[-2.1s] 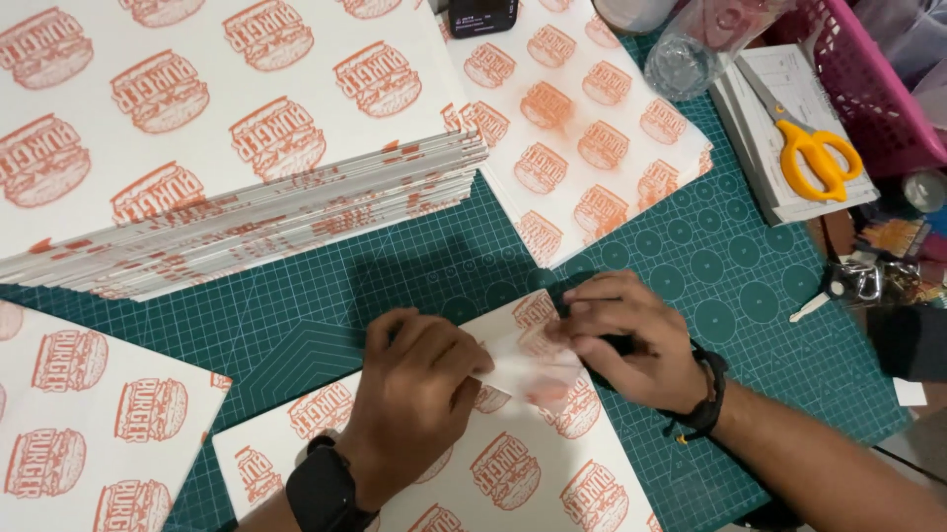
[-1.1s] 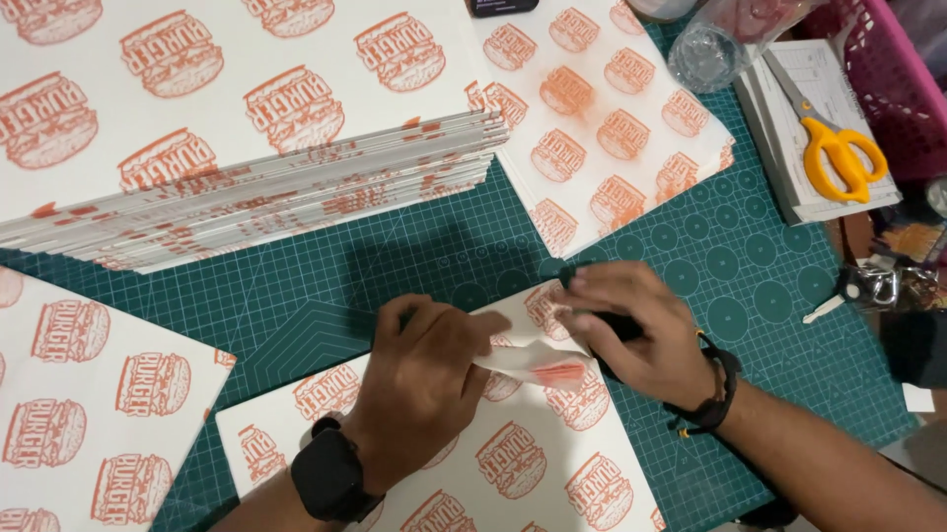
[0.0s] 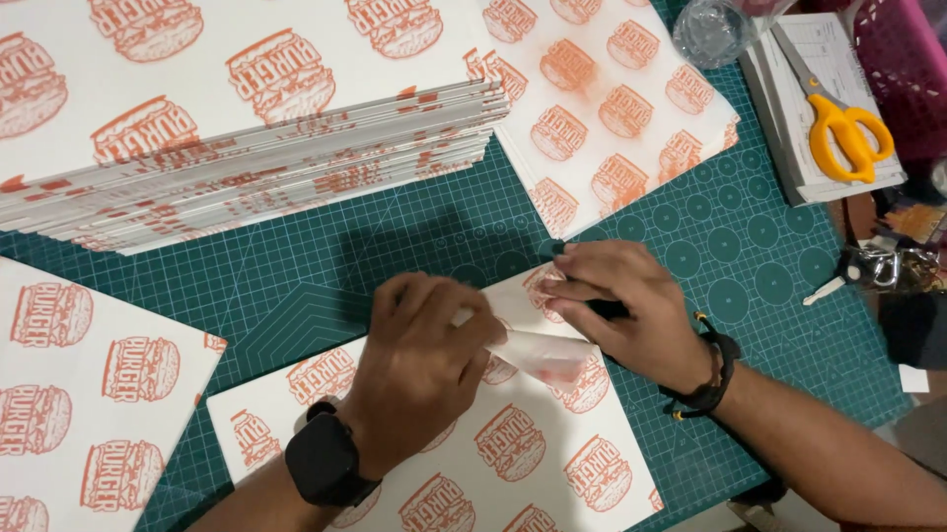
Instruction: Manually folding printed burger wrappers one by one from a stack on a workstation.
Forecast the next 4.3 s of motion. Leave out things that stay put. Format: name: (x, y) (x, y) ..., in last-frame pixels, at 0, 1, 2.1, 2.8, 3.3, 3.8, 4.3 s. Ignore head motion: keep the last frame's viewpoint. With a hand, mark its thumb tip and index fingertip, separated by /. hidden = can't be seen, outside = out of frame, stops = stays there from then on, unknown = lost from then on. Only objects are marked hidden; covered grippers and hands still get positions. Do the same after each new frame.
right hand: (557, 308)/(563, 269) (567, 319)/(576, 277) (569, 298)/(586, 249) (559, 304)/(572, 254) (565, 300)/(568, 263) stops

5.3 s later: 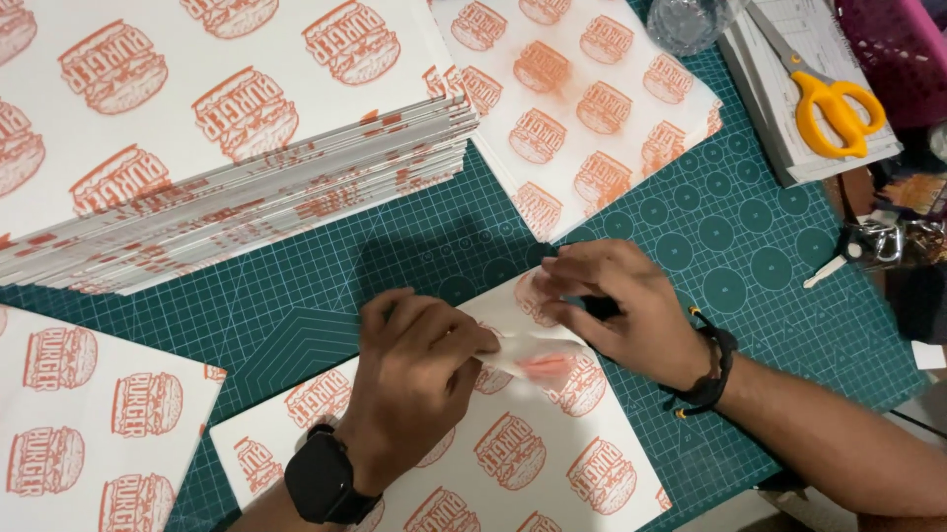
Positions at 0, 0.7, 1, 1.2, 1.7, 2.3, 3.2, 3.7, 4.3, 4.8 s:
right hand: (549, 308)/(549, 268) (575, 314)/(576, 294) (550, 303)/(555, 263) (564, 324)/(570, 299) (564, 327)/(566, 300) (580, 314)/(576, 285) (558, 305)/(556, 272) (554, 304)/(554, 268) (553, 303)/(552, 271) (550, 310)/(558, 268)

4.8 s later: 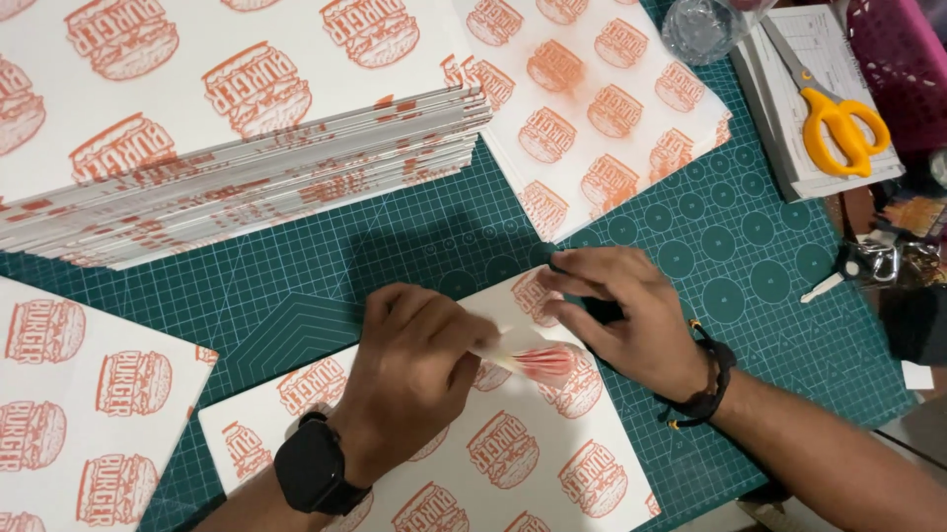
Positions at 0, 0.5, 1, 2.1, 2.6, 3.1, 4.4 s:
batch of burger-print wrappers: (441, 423) (440, 423) (441, 427) hidden hidden (444, 407) (428, 470)

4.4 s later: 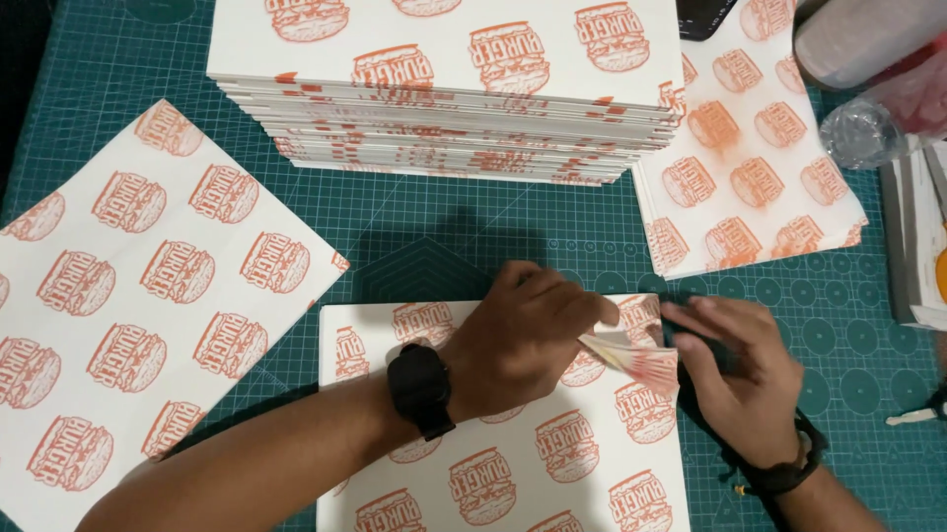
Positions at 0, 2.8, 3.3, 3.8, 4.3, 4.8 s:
batch of burger-print wrappers: (500, 432) (489, 385) (497, 394) (502, 388) (503, 391) (516, 381)
left hand: (571, 325)/(604, 329) (606, 334)/(608, 321) (563, 313)/(582, 317) (561, 316)/(575, 331) (557, 326)/(580, 327) (561, 317)/(593, 318)
right hand: (679, 344)/(699, 307) (628, 317)/(659, 263) (640, 327)/(673, 277) (640, 321)/(673, 277) (641, 320)/(671, 278) (637, 326)/(668, 290)

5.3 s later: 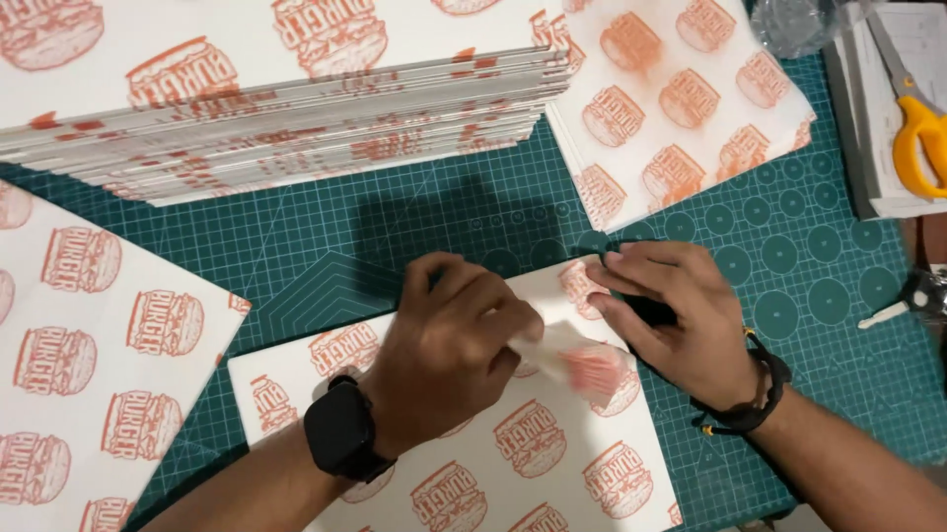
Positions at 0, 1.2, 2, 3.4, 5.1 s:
batch of burger-print wrappers: (459, 417) (457, 421) (458, 421) (459, 440) (539, 286)
batch of burger-print wrappers: (92, 359) (92, 359) (92, 359) (92, 359) outside
left hand: (515, 327)/(525, 339) (524, 331)/(519, 331) (510, 340)/(516, 332) (532, 342)/(544, 305) outside
right hand: (597, 308)/(615, 265) (597, 326)/(602, 307) (597, 322)/(617, 288) (611, 371)/(703, 319) (642, 264)/(648, 237)

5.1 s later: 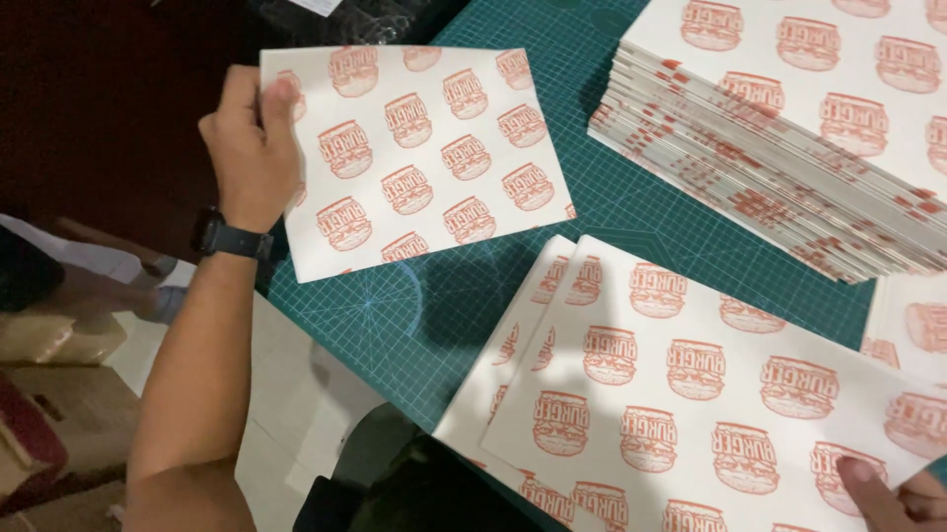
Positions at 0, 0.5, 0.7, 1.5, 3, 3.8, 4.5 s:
batch of burger-print wrappers: (718, 402) (682, 421) (798, 490) (696, 428) outside (910, 257) (875, 243)
batch of burger-print wrappers: (414, 155) (437, 160) (527, 251) (637, 409) (905, 240) (844, 255) (823, 250)
left hand: (279, 80)/(279, 100) (279, 58)/outside (408, 94)/(414, 62) (587, 258)/(582, 272) (739, 175)/(745, 127) (718, 177)/(719, 137) (677, 187)/(681, 147)
right hand: (843, 462)/(861, 451) (837, 464)/(817, 447) (837, 466)/(811, 449) (882, 467)/(814, 425) outside outside outside

